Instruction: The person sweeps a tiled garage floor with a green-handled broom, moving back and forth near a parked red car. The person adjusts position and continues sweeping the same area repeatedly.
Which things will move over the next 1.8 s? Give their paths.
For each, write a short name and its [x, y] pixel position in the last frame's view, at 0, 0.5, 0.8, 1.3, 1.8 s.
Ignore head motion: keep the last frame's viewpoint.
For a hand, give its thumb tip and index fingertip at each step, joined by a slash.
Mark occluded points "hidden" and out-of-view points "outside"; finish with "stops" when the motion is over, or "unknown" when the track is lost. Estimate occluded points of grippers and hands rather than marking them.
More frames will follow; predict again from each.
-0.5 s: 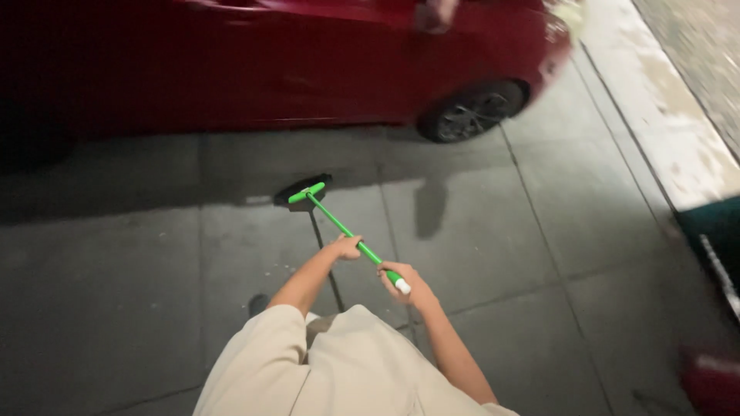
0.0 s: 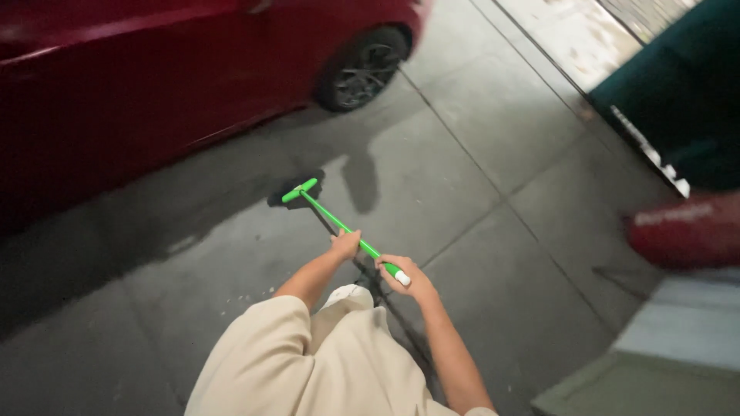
green-handled broom: [333, 221] [424, 183] [466, 167] [492, 139] [502, 104]
left hand: [359, 246]/[362, 234] [426, 218]/[428, 210] [457, 208]/[469, 200] [482, 177]/[489, 173] [499, 133]/[503, 128]
right hand: [379, 267]/[372, 262] [447, 228]/[443, 223] [470, 201]/[468, 197] [514, 156]/[506, 160] [520, 121]/[520, 127]

